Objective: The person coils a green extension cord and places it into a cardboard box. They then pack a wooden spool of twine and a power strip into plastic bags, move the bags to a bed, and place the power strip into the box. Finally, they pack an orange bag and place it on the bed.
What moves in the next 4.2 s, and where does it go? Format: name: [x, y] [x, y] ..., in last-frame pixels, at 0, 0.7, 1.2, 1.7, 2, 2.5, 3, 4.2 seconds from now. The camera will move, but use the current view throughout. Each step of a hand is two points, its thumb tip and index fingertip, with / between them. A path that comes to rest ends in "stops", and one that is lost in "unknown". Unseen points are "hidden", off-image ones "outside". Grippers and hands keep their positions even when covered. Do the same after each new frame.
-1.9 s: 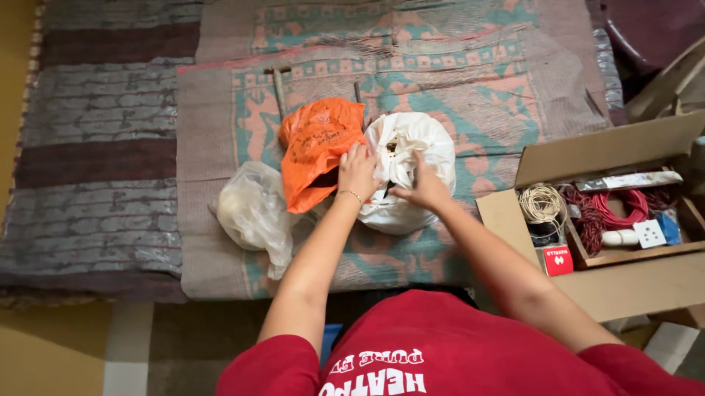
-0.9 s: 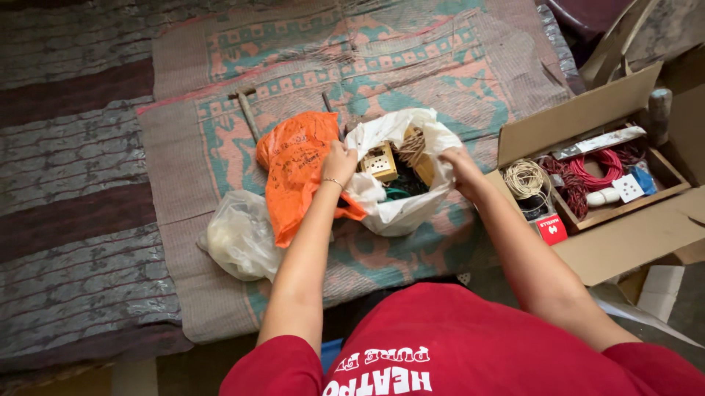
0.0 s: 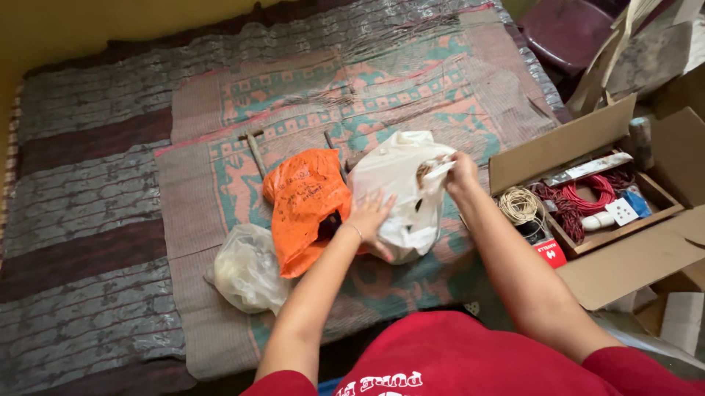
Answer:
white plastic bag: [401, 192] [406, 206] [401, 211] [407, 200] [397, 174] [554, 234] outside outside
left hand: [381, 254]/[393, 195] [402, 201]/[406, 196] [400, 196]/[404, 189] [384, 160]/[384, 159] [381, 142]/[383, 140] [564, 170]/[565, 172] outside outside
right hand: [450, 156]/[444, 154] [414, 211]/[405, 201] [429, 203]/[439, 165] [422, 157]/[412, 147] [430, 133]/[422, 116] [638, 169]/[639, 150] outside outside

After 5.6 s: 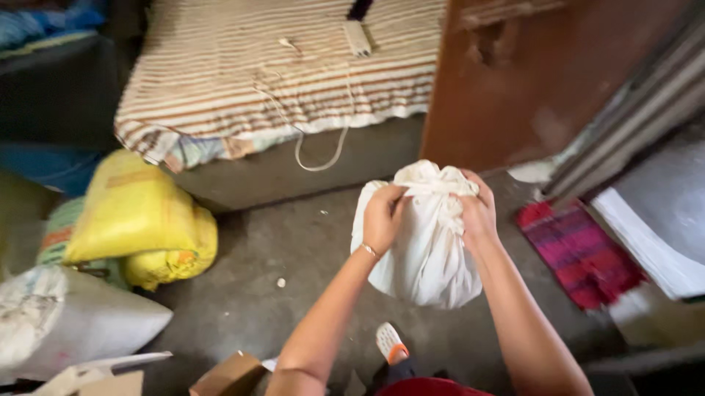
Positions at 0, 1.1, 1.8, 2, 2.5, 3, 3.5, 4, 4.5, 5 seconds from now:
white plastic bag: [421, 236] [289, 67] [250, 8] outside outside outside outside stops
white power strip with cord: [357, 38] [357, 38] [357, 38] [357, 38] [357, 38] [357, 38] [357, 38] [357, 38] [357, 38] [333, 3]
left hand: [406, 198]/[406, 192] outside outside outside outside outside outside outside outside outside
right hand: [453, 190]/[451, 171] outside outside outside outside outside outside outside outside outside

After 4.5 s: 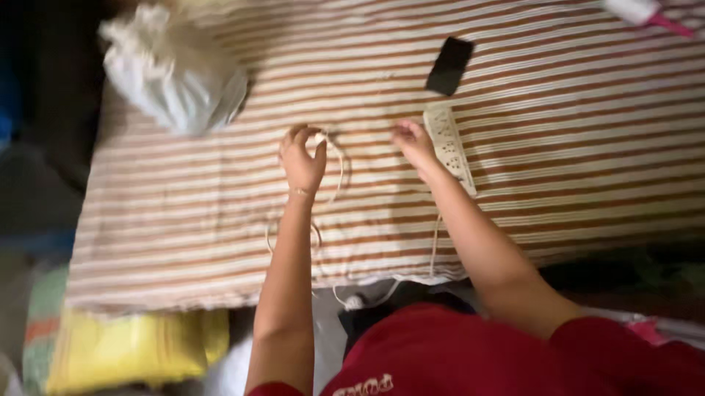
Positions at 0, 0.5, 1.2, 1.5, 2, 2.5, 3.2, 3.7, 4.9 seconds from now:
white power strip with cord: [451, 151] [423, 166] [254, 247] [235, 376] outside outside outside outside hidden
left hand: [322, 142]/[317, 130] [290, 232]/[283, 225] [258, 309]/[212, 321] outside outside unknown
right hand: [390, 136]/[391, 123] [409, 191]/[451, 161] [304, 289]/[273, 244] [288, 390]/[230, 388] outside outside outside outside unknown

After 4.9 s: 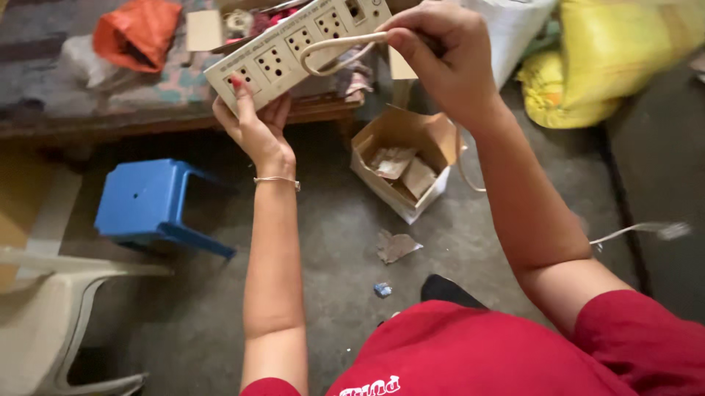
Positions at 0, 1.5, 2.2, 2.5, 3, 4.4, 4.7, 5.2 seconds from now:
white power strip with cord: [300, 46] outside outside outside outside outside outside outside
left hand: [237, 86]/[230, 85] outside outside outside outside outside outside outside
right hand: [390, 34]/[388, 32] outside outside outside outside outside outside [202, 40]/[215, 46]

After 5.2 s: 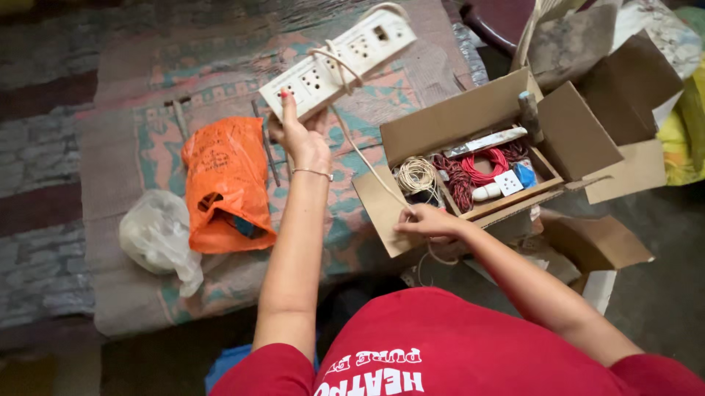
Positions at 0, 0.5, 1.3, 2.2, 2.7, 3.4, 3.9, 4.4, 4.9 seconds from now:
white power strip with cord: [338, 65] [335, 107] [408, 168] [375, 151] [407, 147] [347, 148] [385, 117] [338, 151] [397, 134]
left hand: [284, 95]/[279, 101] [304, 106]/[283, 103] [350, 117]/[356, 108] [338, 134]/[326, 133] [335, 141]/[342, 133] [296, 139]/[289, 138] [310, 136]/[314, 127] [317, 136]/[301, 126] [327, 131]/[311, 121]
right hand: [395, 230]/[401, 230] [410, 177]/[399, 168] [460, 100]/[449, 96] [418, 169]/[418, 158] [387, 172]/[394, 174] [417, 141]/[413, 140] [373, 173]/[374, 186] [402, 163]/[400, 157] [394, 182]/[388, 180]

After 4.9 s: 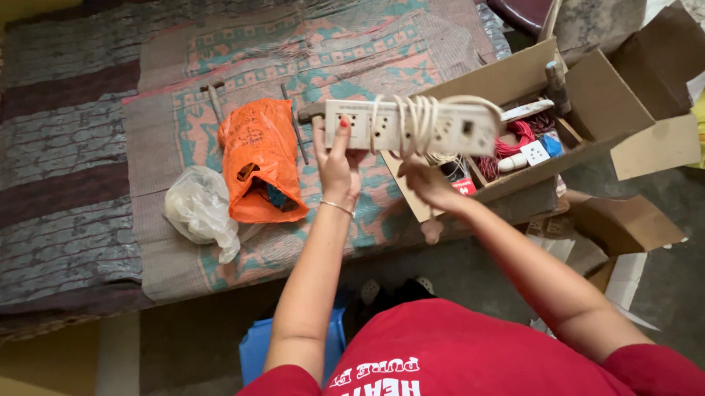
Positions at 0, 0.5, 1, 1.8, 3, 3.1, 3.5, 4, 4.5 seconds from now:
white power strip with cord: [410, 128] [380, 152] [393, 186] [428, 143] [465, 139] [464, 140] [481, 143] [489, 134] [493, 125]
left hand: [343, 125]/[327, 116] [373, 138]/[356, 128] [348, 148]/[346, 142] [425, 121]/[406, 109] [458, 138]/[452, 131] [458, 138]/[450, 129] [476, 137]/[476, 126] [485, 136]/[485, 115] [489, 137]/[487, 112]
right hand: [406, 176]/[400, 174] [424, 184]/[422, 172] [415, 166]/[405, 156] [441, 172]/[443, 142] [467, 157]/[477, 144] [465, 157]/[476, 145] [466, 160]/[485, 158] [461, 152]/[479, 154] [486, 145]/[488, 140]

